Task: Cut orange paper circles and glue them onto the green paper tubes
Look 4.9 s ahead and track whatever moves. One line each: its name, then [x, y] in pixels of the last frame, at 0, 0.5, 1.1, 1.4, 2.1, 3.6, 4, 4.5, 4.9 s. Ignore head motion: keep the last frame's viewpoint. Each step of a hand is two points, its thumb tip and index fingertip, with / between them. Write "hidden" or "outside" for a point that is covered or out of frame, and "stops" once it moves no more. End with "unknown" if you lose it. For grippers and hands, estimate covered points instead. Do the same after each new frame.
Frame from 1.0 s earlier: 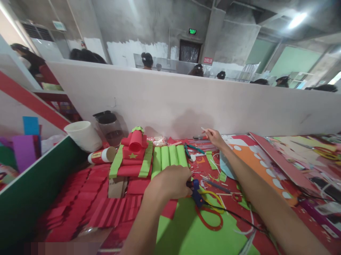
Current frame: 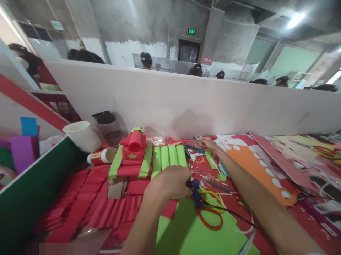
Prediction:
blue hot glue gun: [196, 191] [195, 192] [196, 191] [196, 191] [195, 190] [195, 190] [200, 193] [215, 175] [218, 171]
translucent glue stick: hidden hidden hidden hidden [207, 117] hidden hidden [239, 153] hidden
left hand: [189, 194]/[185, 192] [188, 193]/[186, 191] [188, 194]/[186, 191] [189, 195]/[186, 191] [187, 195]/[186, 191] [190, 195]/[183, 193] [198, 190]/[186, 189] [164, 169]/[157, 173] [166, 170]/[158, 175]
right hand: [199, 136]/[196, 144] [199, 136]/[197, 143] [196, 139]/[196, 140] [191, 140]/[192, 139] [210, 112]/[206, 108] [200, 177]/[203, 181] unknown

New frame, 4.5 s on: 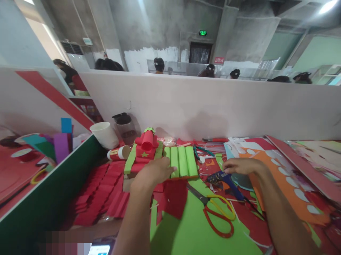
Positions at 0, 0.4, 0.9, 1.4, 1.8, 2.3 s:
red and yellow scissors: [212, 208] [212, 208] [212, 208] [212, 208] [214, 214] [213, 216]

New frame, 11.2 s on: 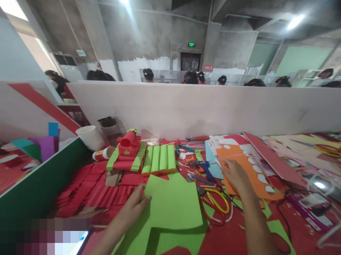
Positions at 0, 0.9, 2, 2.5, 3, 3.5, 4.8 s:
green paper sheet: [173, 203] [178, 215] [179, 218] stops
gray marker pen: [202, 181] [192, 183] [177, 182] [176, 187] [176, 183] [174, 186] [174, 189]
white paper strip: [220, 164] [223, 171] stops
left hand: [151, 194]/[148, 184] [153, 201]/[159, 197] [163, 211]/[168, 198] [162, 212]/[166, 200] [158, 210]/[164, 201] stops
right hand: [221, 166]/[220, 165] [194, 174]/[191, 171] [177, 185]/[177, 178] [172, 177]/[167, 176] [165, 183]/[165, 185] [165, 187]/[167, 190] [166, 192]/[167, 195]

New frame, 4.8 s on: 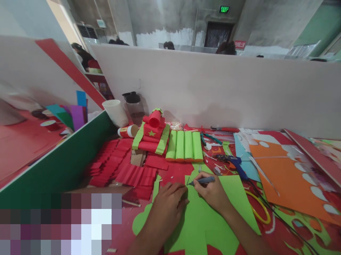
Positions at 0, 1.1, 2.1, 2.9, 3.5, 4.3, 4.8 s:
gray marker pen: [203, 181] [202, 179] [201, 180] [205, 177] [207, 178] [210, 174] [210, 174]
left hand: [184, 200]/[189, 192] [184, 200]/[189, 192] [184, 200]/[189, 192] [184, 200]/[189, 192] [185, 200]/[189, 192] [219, 233]/[226, 227] unknown
right hand: [194, 183]/[195, 186] [192, 179]/[192, 183] [192, 180]/[192, 183] [195, 177]/[195, 180] [197, 181]/[200, 185] [198, 173]/[199, 178] [197, 173]/[199, 176]

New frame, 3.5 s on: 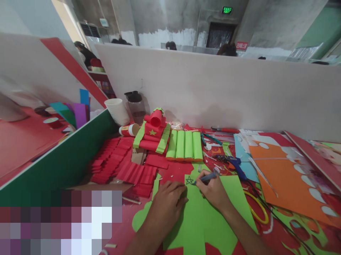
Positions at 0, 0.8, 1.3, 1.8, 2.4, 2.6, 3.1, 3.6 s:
green paper sheet: [206, 214] [206, 214] [206, 214] [209, 208] [211, 202] stops
gray marker pen: [207, 178] [209, 173] [209, 174] [224, 168] [227, 166] [224, 165] [220, 166] [215, 168]
left hand: [184, 198]/[189, 191] [217, 229]/[224, 224] unknown
right hand: [196, 180]/[199, 184] [198, 172]/[199, 177] [197, 172]/[198, 176] [211, 165]/[211, 168] [217, 162]/[214, 163] [216, 162]/[217, 166] [216, 162]/[214, 168] [212, 166]/[212, 166]

